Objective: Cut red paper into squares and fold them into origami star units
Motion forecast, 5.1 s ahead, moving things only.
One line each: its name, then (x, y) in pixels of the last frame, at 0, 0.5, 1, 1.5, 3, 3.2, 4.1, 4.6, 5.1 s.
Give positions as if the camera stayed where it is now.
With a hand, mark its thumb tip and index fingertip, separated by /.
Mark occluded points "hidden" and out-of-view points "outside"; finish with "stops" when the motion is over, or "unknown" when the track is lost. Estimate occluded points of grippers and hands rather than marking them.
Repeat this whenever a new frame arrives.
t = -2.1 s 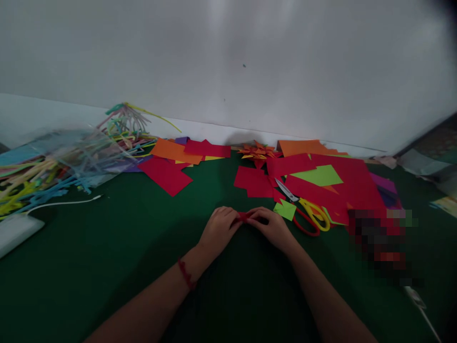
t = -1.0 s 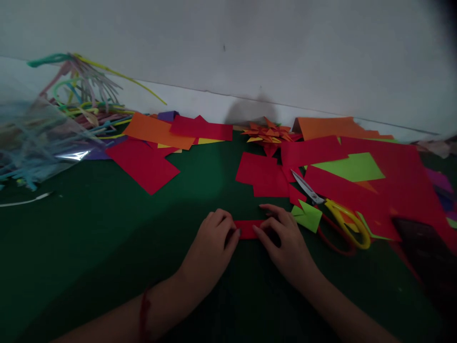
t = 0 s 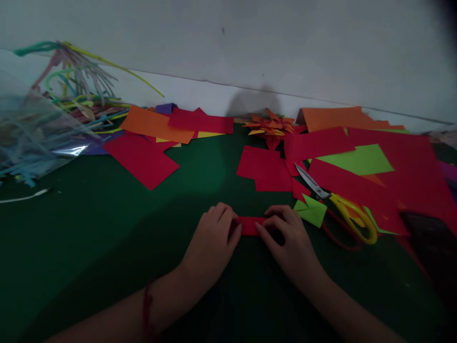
folded red paper piece: (249, 226) (249, 228) (251, 231) (252, 230) (252, 228) (254, 228) (255, 230) (256, 232) (254, 208)
left hand: (237, 225)/(238, 226) (237, 235)/(244, 221) (239, 235)/(251, 224) (239, 237)/(248, 224) (242, 229)/(246, 222) (242, 233)/(247, 222) (247, 234)/(246, 224) (245, 233)/(250, 230) (243, 210)/(240, 201)
right hand: (263, 226)/(264, 231) (260, 238)/(257, 223) (261, 238)/(253, 225) (263, 234)/(259, 230) (258, 230)/(261, 230) (254, 235)/(258, 226) (270, 215)/(265, 212) (258, 219)/(262, 224) (267, 211)/(267, 210)

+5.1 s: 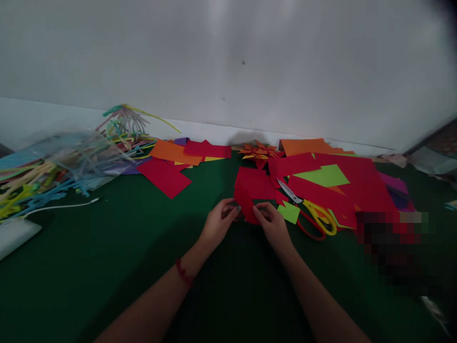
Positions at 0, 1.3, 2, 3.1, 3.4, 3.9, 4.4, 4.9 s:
folded red paper piece: (246, 207) (248, 223) (249, 220) (249, 217) (251, 212) (245, 212) (246, 216) (251, 212)
left hand: (239, 207)/(236, 203) (248, 222)/(244, 227) (243, 214)/(246, 214) (235, 217)/(245, 213) (244, 219)/(247, 206) (239, 208)/(241, 213) (241, 210)/(242, 214) (243, 225)/(251, 219)
right hand: (254, 207)/(255, 209) (250, 213)/(253, 218) (257, 219)/(249, 210) (255, 210)/(254, 211) (258, 207)/(257, 208) (256, 207)/(255, 215) (257, 209)/(254, 211) (259, 207)/(258, 208)

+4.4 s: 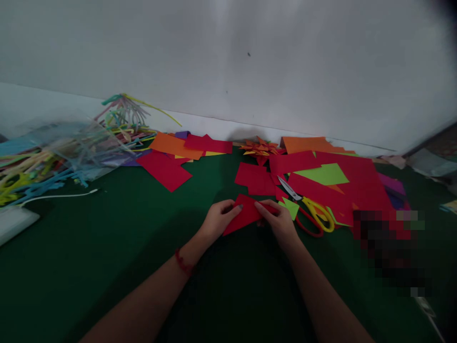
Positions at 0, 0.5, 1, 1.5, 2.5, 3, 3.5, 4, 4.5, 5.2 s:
left hand: (242, 205)/(242, 209) (243, 220)/(252, 214) (237, 221)/(240, 222) (236, 215)/(237, 216) (235, 215)/(238, 212) (240, 214)/(240, 210) (235, 216)/(240, 210) (231, 217)/(242, 212) (240, 216)/(241, 217) (235, 217)/(241, 216)
right hand: (257, 204)/(255, 206) (259, 203)/(258, 203) (252, 224)/(249, 220) (253, 215)/(257, 217) (253, 214)/(256, 214) (252, 214)/(255, 213) (253, 214)/(255, 210) (258, 215)/(256, 211) (258, 214)/(258, 212) (267, 217)/(260, 207)

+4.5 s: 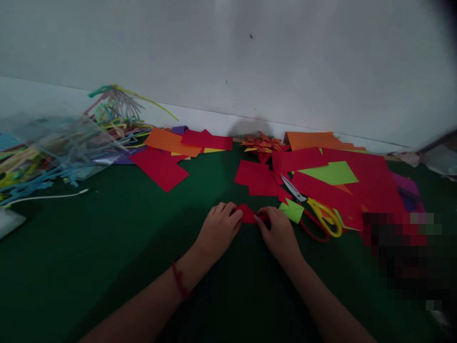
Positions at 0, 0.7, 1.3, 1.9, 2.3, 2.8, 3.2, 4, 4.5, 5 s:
folded red paper piece: (246, 214) (248, 215) (244, 215) (246, 219) (235, 211) (240, 219) (243, 223) (248, 235) (247, 225) (239, 217)
left hand: (240, 219)/(241, 220) (234, 221)/(240, 219) (229, 222)/(240, 214) (236, 221)/(244, 212) (237, 214)/(236, 211) (239, 221)/(241, 218) (240, 220)/(243, 228) (244, 233)/(244, 240) (242, 226)/(243, 230) (241, 222)/(238, 216)
right hand: (259, 217)/(258, 215) (269, 220)/(261, 209) (258, 212)/(260, 212) (256, 217)/(255, 214) (253, 216)/(257, 207) (248, 220)/(248, 223) (247, 223)/(248, 228) (248, 224)/(250, 228) (251, 218)/(250, 220) (260, 214)/(253, 207)

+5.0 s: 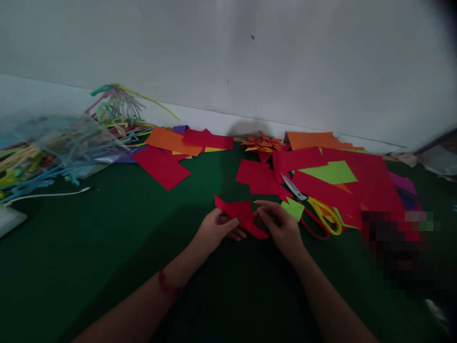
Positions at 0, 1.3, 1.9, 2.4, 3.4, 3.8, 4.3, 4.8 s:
folded red paper piece: (241, 214) (242, 215) (239, 211) (245, 219) (253, 223) (254, 225) (253, 215) (252, 220)
left hand: (243, 219)/(240, 214) (244, 219)/(246, 216) (242, 215)/(244, 212) (244, 217)/(243, 214) (241, 231)/(253, 228) (245, 235)/(255, 230) (243, 223)/(242, 221) (239, 218)/(244, 214)
right hand: (262, 212)/(255, 205) (252, 224)/(252, 225) (253, 215)/(252, 221) (258, 210)/(253, 209) (258, 214)/(256, 214) (258, 215)/(256, 218) (258, 214)/(255, 220) (260, 214)/(258, 216)

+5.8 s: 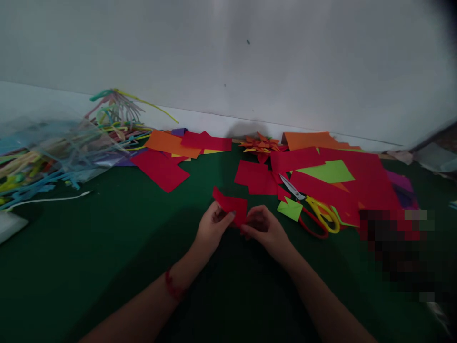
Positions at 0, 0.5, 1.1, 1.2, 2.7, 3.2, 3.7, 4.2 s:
folded red paper piece: (236, 209) (245, 230) (234, 216) (235, 216) (240, 213) (242, 211) (243, 210) (250, 205)
left hand: (237, 211)/(233, 210) (237, 216)/(242, 214) (238, 210)/(239, 209) (239, 210)/(240, 209) (243, 213)/(245, 213) (247, 220)/(247, 212) stops
right hand: (244, 226)/(249, 216) (261, 219)/(263, 201) (248, 232)/(234, 225) (247, 232)/(234, 226) (250, 217)/(256, 221) (252, 216)/(257, 213) (253, 216)/(254, 216) (258, 210)/(262, 211)

